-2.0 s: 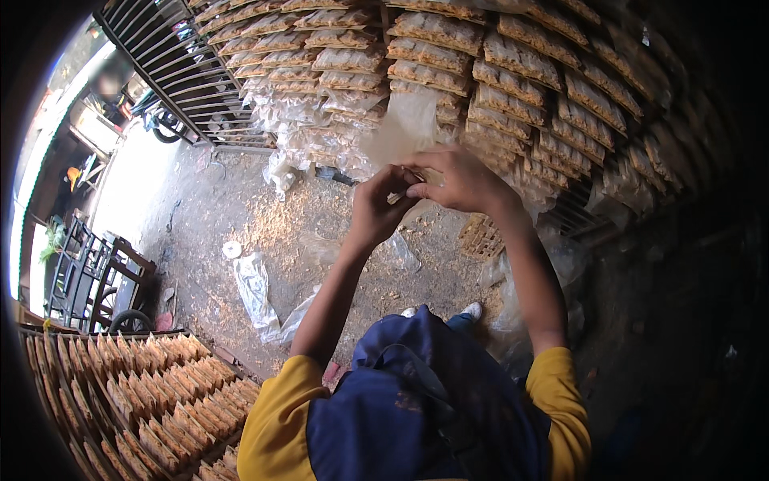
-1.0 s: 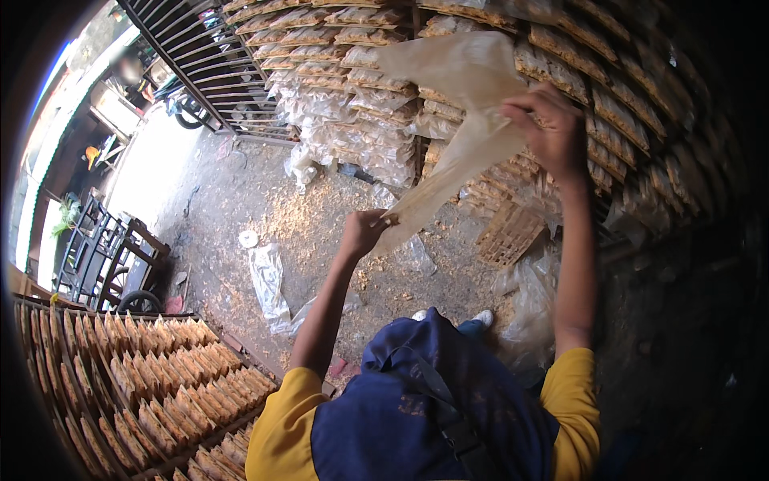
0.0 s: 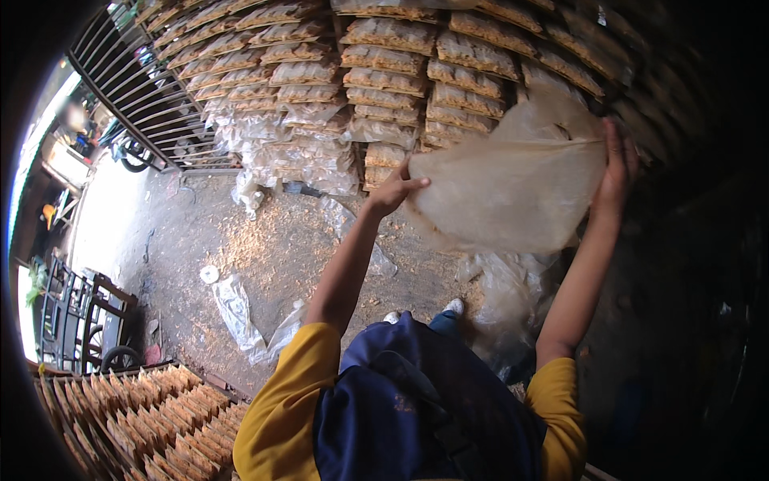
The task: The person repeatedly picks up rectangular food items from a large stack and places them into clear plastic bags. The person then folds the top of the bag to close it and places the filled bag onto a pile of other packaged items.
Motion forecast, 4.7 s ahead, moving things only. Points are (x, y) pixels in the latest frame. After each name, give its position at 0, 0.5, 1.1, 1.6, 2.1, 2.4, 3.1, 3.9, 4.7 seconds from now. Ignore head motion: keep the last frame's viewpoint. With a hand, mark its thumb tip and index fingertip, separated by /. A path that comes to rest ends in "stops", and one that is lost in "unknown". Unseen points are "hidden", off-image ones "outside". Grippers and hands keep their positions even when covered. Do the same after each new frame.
translucent plastic sheet: (507, 186) (484, 225) (365, 198) (351, 182) (390, 194) (427, 199) (541, 270) (625, 230) (625, 230)
left hand: (426, 182)/(412, 158) (463, 181)/(465, 172) (362, 195)/(356, 191) (296, 215)/(283, 208) (333, 209)/(320, 205) (304, 257)/(297, 249) (327, 275)/(317, 274) (591, 130)/(599, 111) (604, 120)/(614, 118)
right hand: (608, 128)/(601, 119) (558, 191)/(578, 165) (376, 185)/(383, 180) (396, 158)/(404, 157) (428, 171)/(436, 170) (490, 176)/(493, 180) (589, 279)/(588, 281) (654, 178)/(666, 171) (664, 167)/(666, 164)

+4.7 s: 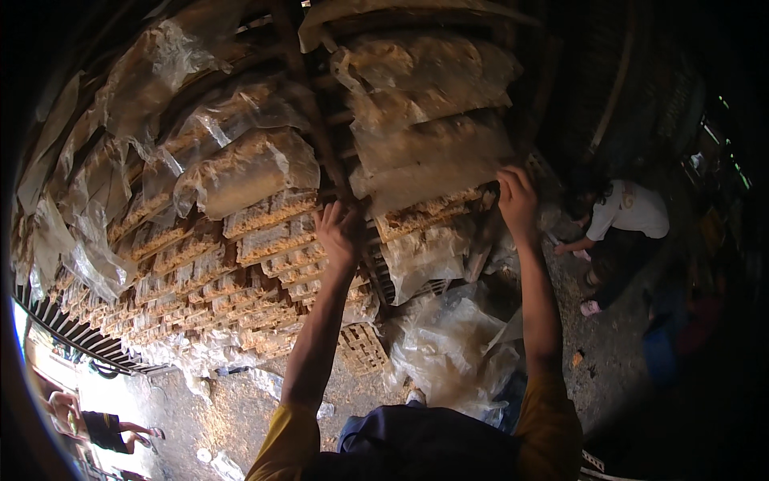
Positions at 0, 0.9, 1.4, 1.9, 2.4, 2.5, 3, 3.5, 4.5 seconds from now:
translucent plastic sheet: (433, 180) (437, 282) (333, 405) (303, 417) (257, 420) (257, 420) (232, 418) (212, 423) (224, 409)
left hand: (354, 218)/(363, 203) (358, 358)/(347, 359) (259, 447)/(254, 444) (236, 412)/(239, 411) (239, 407)/(235, 400) (238, 404)/(233, 396) (184, 400)/(179, 396) (176, 411)/(171, 406) (199, 393)/(197, 389)
right hand: (501, 178)/(500, 174) (572, 343)/(586, 338) (472, 466)/(494, 458) (336, 397)/(340, 393) (263, 413)/(253, 389) (246, 411)/(238, 392) (252, 403)/(255, 397) (204, 413)/(210, 404) (208, 396)/(210, 383)

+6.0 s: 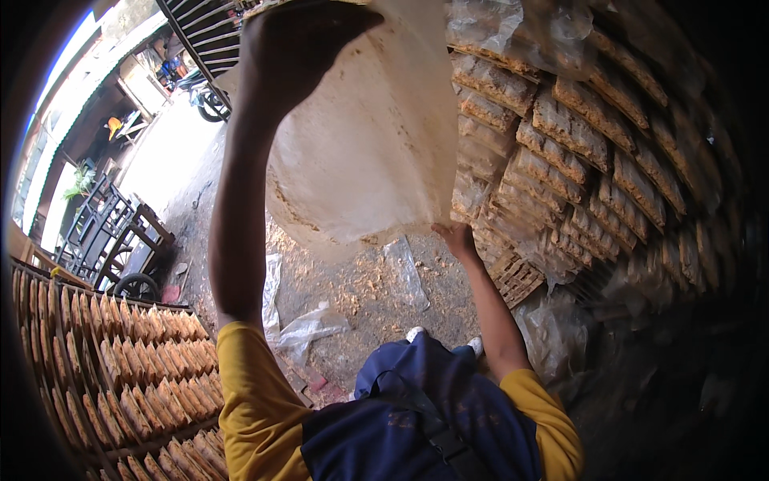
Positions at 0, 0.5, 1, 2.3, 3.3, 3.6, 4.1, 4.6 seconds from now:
translucent plastic sheet: (361, 138) (363, 181) (429, 186) (432, 192) (395, 211) (418, 215) (550, 308) (584, 369)
left hand: (352, 23)/(364, 15) (457, 148)/(459, 141) (367, 172)/(362, 163) (333, 243)/(332, 238) (318, 230)/(319, 225) (304, 264)/(300, 260) (332, 290)/(332, 285) (407, 282)/(401, 273)
right hand: (432, 230)/(436, 229) (446, 194)/(485, 131) (506, 178)/(514, 165) (529, 128)/(529, 123) (435, 164)/(435, 166) (474, 196)/(476, 194) (585, 338)/(585, 339) (610, 362)/(610, 359)

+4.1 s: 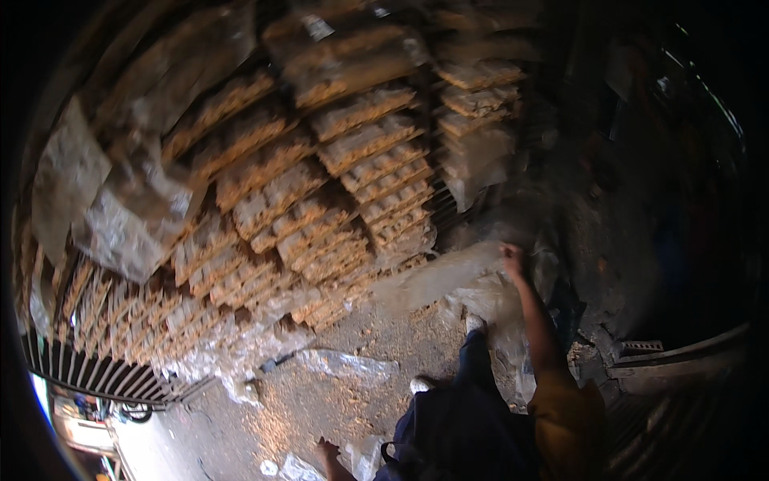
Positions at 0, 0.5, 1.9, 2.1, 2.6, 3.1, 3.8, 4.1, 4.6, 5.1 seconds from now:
translucent plastic sheet: (439, 277) (528, 245) (593, 119) (593, 119) hidden hidden hidden hidden hidden hidden
translucent plastic sheet: (483, 48) (483, 48) (489, 56) (513, 70) (547, 144) (425, 345) (332, 459) (315, 463) (313, 464) (331, 471)
left hand: (333, 444)/(330, 441) (353, 389)/(344, 388) (460, 70)/(464, 62) (490, 90)/(482, 88) (508, 236)/(495, 242) (345, 375)/(343, 372) (306, 457)/(301, 452) (269, 470)/(264, 468) (264, 480)/(257, 478) (293, 458)/(288, 457)
right hand: (491, 244)/(493, 243) (536, 210)/(534, 209) (547, 53)/(548, 51) (578, 73)/(580, 70) (638, 188)/(643, 180) (470, 282)/(470, 279) (318, 451)/(314, 440) (332, 427)/(336, 415) (323, 433)/(324, 421) (308, 466)/(283, 450)

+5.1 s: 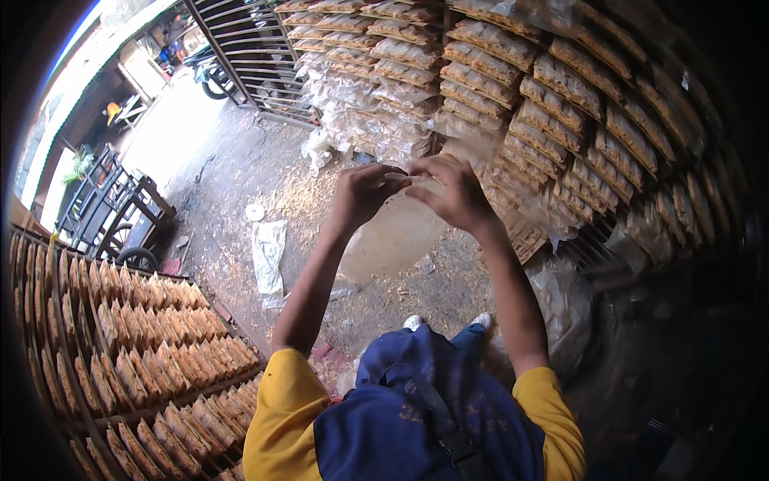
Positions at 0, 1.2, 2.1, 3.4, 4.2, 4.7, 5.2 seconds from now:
translucent plastic sheet: (394, 228) (487, 145) (515, 205) (520, 208) (509, 204) (444, 228) (440, 209)
left hand: (401, 181)/(397, 176) (450, 229)/(426, 161) (451, 212)/(454, 203) (447, 197)/(442, 189) (416, 180)/(416, 169) (431, 172)/(431, 173) (399, 157)/(403, 148)
right hand: (411, 196)/(417, 164) (532, 97)/(536, 92) (474, 207)/(474, 194) (472, 181)/(477, 182) (543, 171)/(541, 165) (486, 172)/(492, 160) (491, 163)/(485, 154)

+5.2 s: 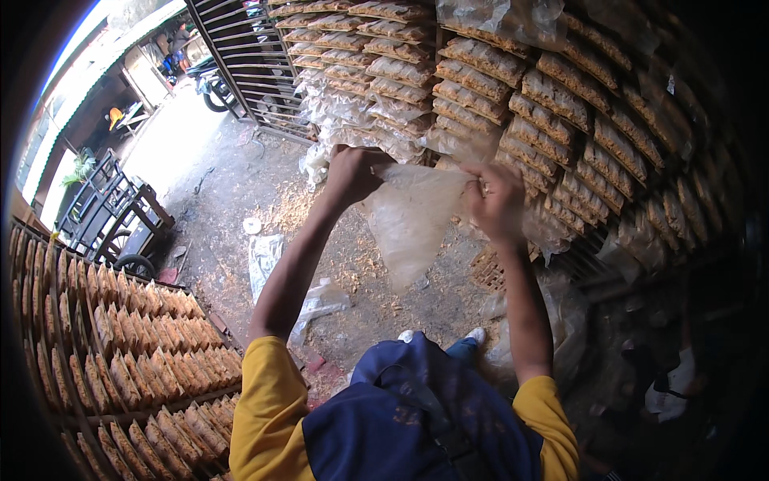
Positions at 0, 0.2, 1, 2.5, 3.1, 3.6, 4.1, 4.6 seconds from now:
translucent plastic sheet: (415, 216) (415, 206) (451, 194) (685, 276) (685, 276) (685, 276) hidden hidden
translucent plastic sheet: hidden hidden hidden (622, 252) (628, 252) (635, 258) (638, 271) (513, 257)
left hand: (387, 173)/(392, 164) (387, 167)/(398, 153) (422, 173)/(422, 168) (592, 246)/(584, 247) (620, 236)/(620, 236) (618, 250)/(615, 243) (602, 270)/(596, 250) (454, 241)/(451, 228)
right hand: (474, 176)/(468, 167) (487, 175)/(494, 152) (459, 166)/(468, 151) (607, 304)/(613, 303) (645, 273)/(644, 273) (648, 292)/(648, 289) (640, 323)/(643, 320) (546, 257)/(548, 259)

